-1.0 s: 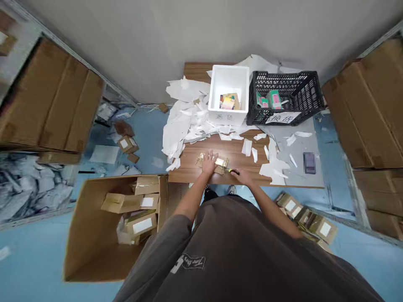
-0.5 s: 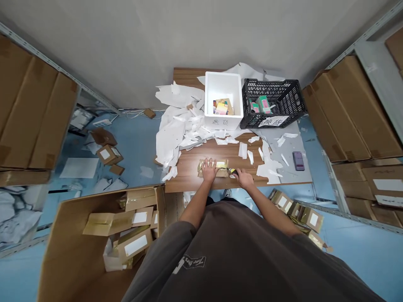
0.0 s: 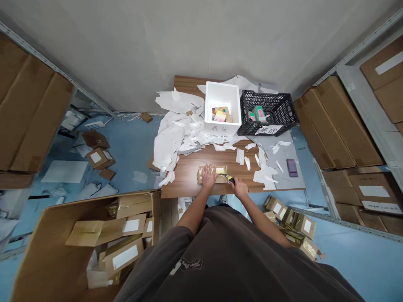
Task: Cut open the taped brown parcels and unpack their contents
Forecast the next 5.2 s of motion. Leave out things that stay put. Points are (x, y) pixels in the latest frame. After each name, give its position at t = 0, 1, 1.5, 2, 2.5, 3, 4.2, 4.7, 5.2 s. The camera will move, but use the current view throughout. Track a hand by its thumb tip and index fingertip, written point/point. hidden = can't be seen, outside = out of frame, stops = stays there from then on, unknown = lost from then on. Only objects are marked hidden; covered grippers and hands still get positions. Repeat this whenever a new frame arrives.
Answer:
yellow and black utility knife: (230, 180) (224, 162) (225, 167) (226, 171) (227, 176) (225, 177) (230, 180) hidden hidden
left hand: (218, 173)/(216, 166) (211, 177)/(205, 169) (210, 183)/(215, 181) (215, 184)/(215, 176) (216, 185)/(215, 170) (215, 186)/(215, 171) stops
right hand: (231, 180)/(234, 178) (216, 166)/(222, 162) unknown

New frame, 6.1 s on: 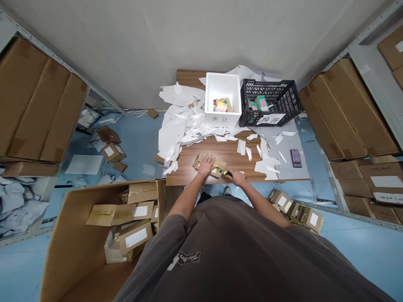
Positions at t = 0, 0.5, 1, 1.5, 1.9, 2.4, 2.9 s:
small taped brown parcel: (210, 166) (208, 166) (203, 166) (207, 166) (200, 159) (195, 162) (200, 162)
yellow and black utility knife: (227, 173) (239, 169) (243, 168) (246, 167) stops
left hand: (215, 168)/(216, 158) (213, 166)/(213, 158) (208, 164)/(203, 157) (210, 164)/(205, 158) (197, 166)/(195, 159) (187, 167)/(187, 158) (196, 163)/(199, 160)
right hand: (226, 176)/(227, 173) (239, 170)/(240, 170) (247, 164)/(243, 165) (217, 173)/(221, 167) (207, 158)/(213, 152) (199, 166)/(203, 154) unknown

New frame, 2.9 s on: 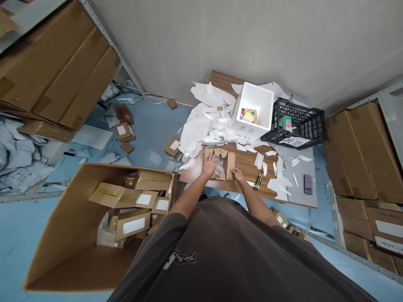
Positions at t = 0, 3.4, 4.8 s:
small taped brown parcel: (219, 164) (208, 163) (208, 163)
translucent bubble wrap sheet: (219, 166) (234, 167) (243, 169)
left hand: (216, 165)/(219, 162) (238, 174)/(239, 170) (224, 177)/(223, 170)

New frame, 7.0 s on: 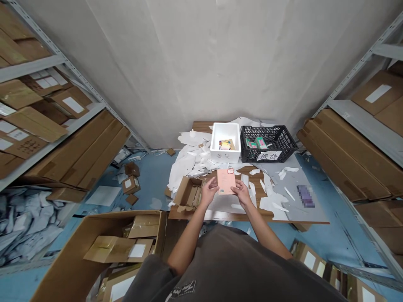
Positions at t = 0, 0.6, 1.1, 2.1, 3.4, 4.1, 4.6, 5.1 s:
small taped brown parcel: (190, 194) (190, 194) (190, 194) (190, 194) (190, 194) (195, 198) (204, 196) (224, 197)
translucent bubble wrap sheet: (227, 205) (227, 205) (227, 205) (227, 205) (225, 195) (212, 192) (204, 190) (227, 197)
pink illustrated product box: (226, 181) (226, 180) (234, 173) (221, 145) stops
left hand: (222, 187)/(218, 177) (221, 184)/(219, 175) (231, 177)/(227, 169) (219, 146)/(216, 144) (225, 200)/(225, 200) (184, 215)/(187, 209) (194, 207)/(195, 207) (213, 209)/(217, 209)
right hand: (230, 187)/(233, 181) (232, 186)/(233, 179) (243, 176)/(242, 170) (234, 146)/(235, 146) (225, 199)/(228, 199) unknown

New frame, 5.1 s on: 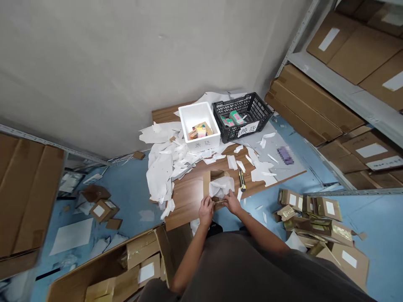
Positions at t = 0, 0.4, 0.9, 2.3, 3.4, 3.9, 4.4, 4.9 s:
small taped brown parcel: (219, 187) (271, 172) (381, 227) hidden hidden hidden hidden hidden
translucent bubble wrap sheet: (221, 186) (271, 171) (384, 221) hidden hidden hidden hidden hidden
larger taped brown parcel: (110, 288) (110, 288) (110, 288) (110, 288) (110, 288) (110, 288) (131, 282) (140, 283)
left hand: (212, 204)/(216, 203) (266, 190)/(267, 188) (354, 220)/(362, 223) (251, 206)/(248, 194) outside (135, 289)/(118, 295) (160, 273)/(149, 273) (170, 276)/(149, 283)
right hand: (224, 204)/(223, 201) (279, 193)/(277, 192) (366, 241)/(365, 233) (274, 191)/(270, 179) outside (124, 288)/(103, 293) (123, 289)/(103, 291) (137, 286)/(122, 295)

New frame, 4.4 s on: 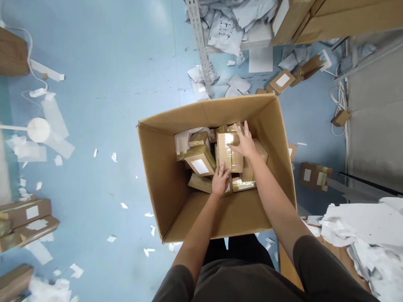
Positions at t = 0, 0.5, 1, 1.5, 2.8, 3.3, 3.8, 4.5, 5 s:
larger taped brown parcel: (229, 152) (230, 168) (233, 198) (310, 291) outside outside outside outside outside
left hand: (227, 179)/(230, 168) (224, 195)/(226, 175) (214, 227)/(228, 216) (265, 292)/outside outside outside outside outside outside
right hand: (229, 148)/(234, 127) (232, 172)/(229, 156) (242, 226)/(250, 204) outside outside outside outside outside outside

